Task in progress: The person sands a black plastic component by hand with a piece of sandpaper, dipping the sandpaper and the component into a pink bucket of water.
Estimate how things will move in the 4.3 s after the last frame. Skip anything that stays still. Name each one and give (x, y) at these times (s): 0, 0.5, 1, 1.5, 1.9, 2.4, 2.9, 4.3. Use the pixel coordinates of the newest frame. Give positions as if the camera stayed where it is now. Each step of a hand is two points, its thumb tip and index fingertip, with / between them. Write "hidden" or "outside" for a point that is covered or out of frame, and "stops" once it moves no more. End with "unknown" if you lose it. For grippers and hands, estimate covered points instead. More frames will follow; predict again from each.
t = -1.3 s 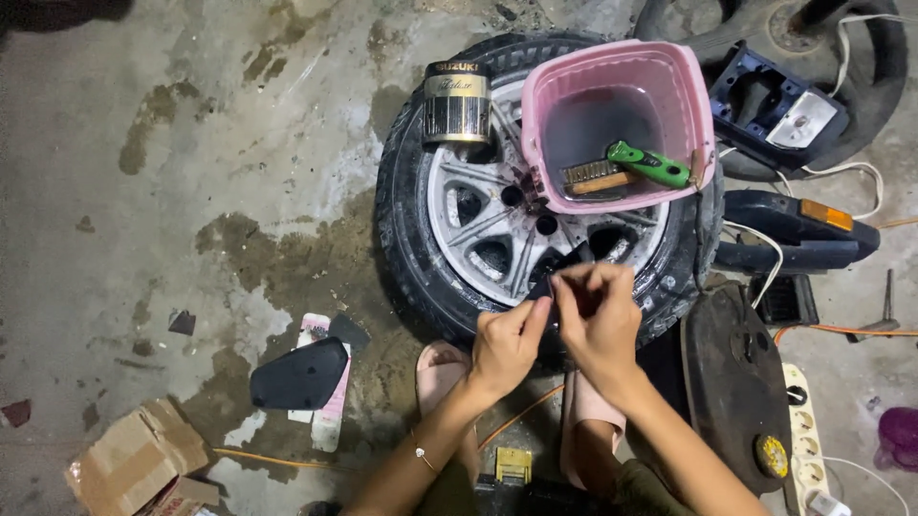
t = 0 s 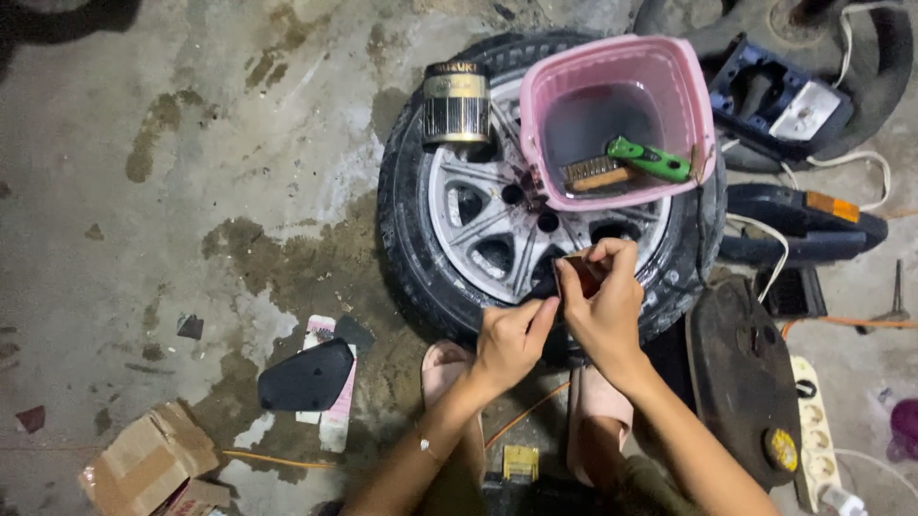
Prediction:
small black plastic component: (548, 285) (551, 278) (550, 282) (553, 285) (542, 273) (540, 283) (524, 282) (545, 281)
reddish-brown sandpaper piece: (581, 274) (581, 276) (580, 284) (584, 268) (562, 297) (574, 145) (548, 250) (578, 266)
left hand: (555, 299)/(540, 331) (546, 283)/(533, 316) (542, 279)/(526, 312) (554, 289)/(537, 325) (529, 265)/(514, 301) (520, 276)/(501, 312) (508, 268)/(506, 309) (541, 287)/(528, 325)
right hand: (562, 259)/(595, 259) (559, 270)/(590, 269) (555, 280)/(587, 274) (564, 256)/(593, 251) (547, 288)/(570, 283) (588, 137)/(593, 93) (524, 232)/(571, 188) (560, 262)/(593, 229)

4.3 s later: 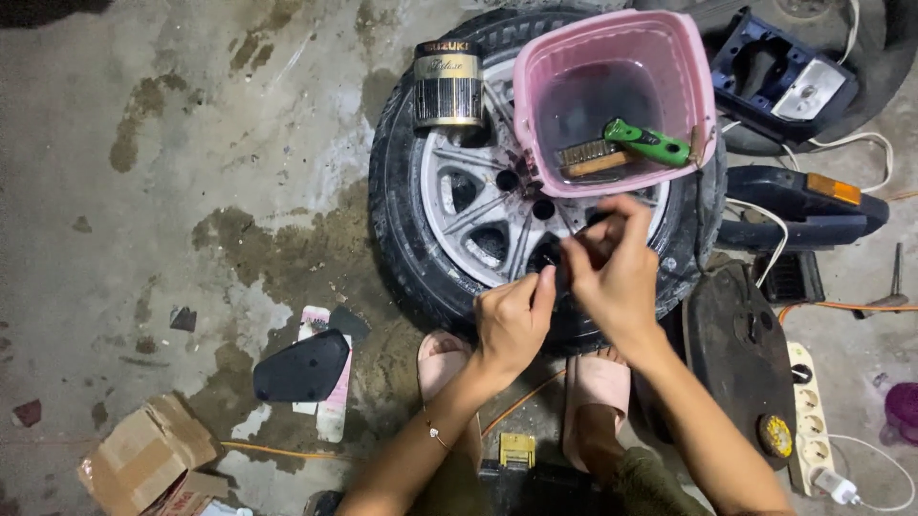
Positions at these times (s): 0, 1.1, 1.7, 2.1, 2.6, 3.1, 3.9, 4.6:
reddish-brown sandpaper piece: (587, 247) (595, 257) (581, 283) (599, 260) (586, 279) (593, 269) (587, 267) (593, 277)
left hand: (549, 269)/(536, 308) (545, 277)/(537, 314) (544, 282)/(537, 321) (549, 292)/(538, 322) (540, 291)/(533, 319) (538, 291)/(536, 315) (536, 295)/(532, 323) (547, 295)/(540, 322)
right hand: (567, 243)/(603, 208) (573, 248)/(610, 225) (564, 268)/(600, 245) (584, 250)/(615, 228) (563, 275)/(596, 249) (571, 263)/(604, 235) (569, 255)/(590, 237) (577, 268)/(604, 242)

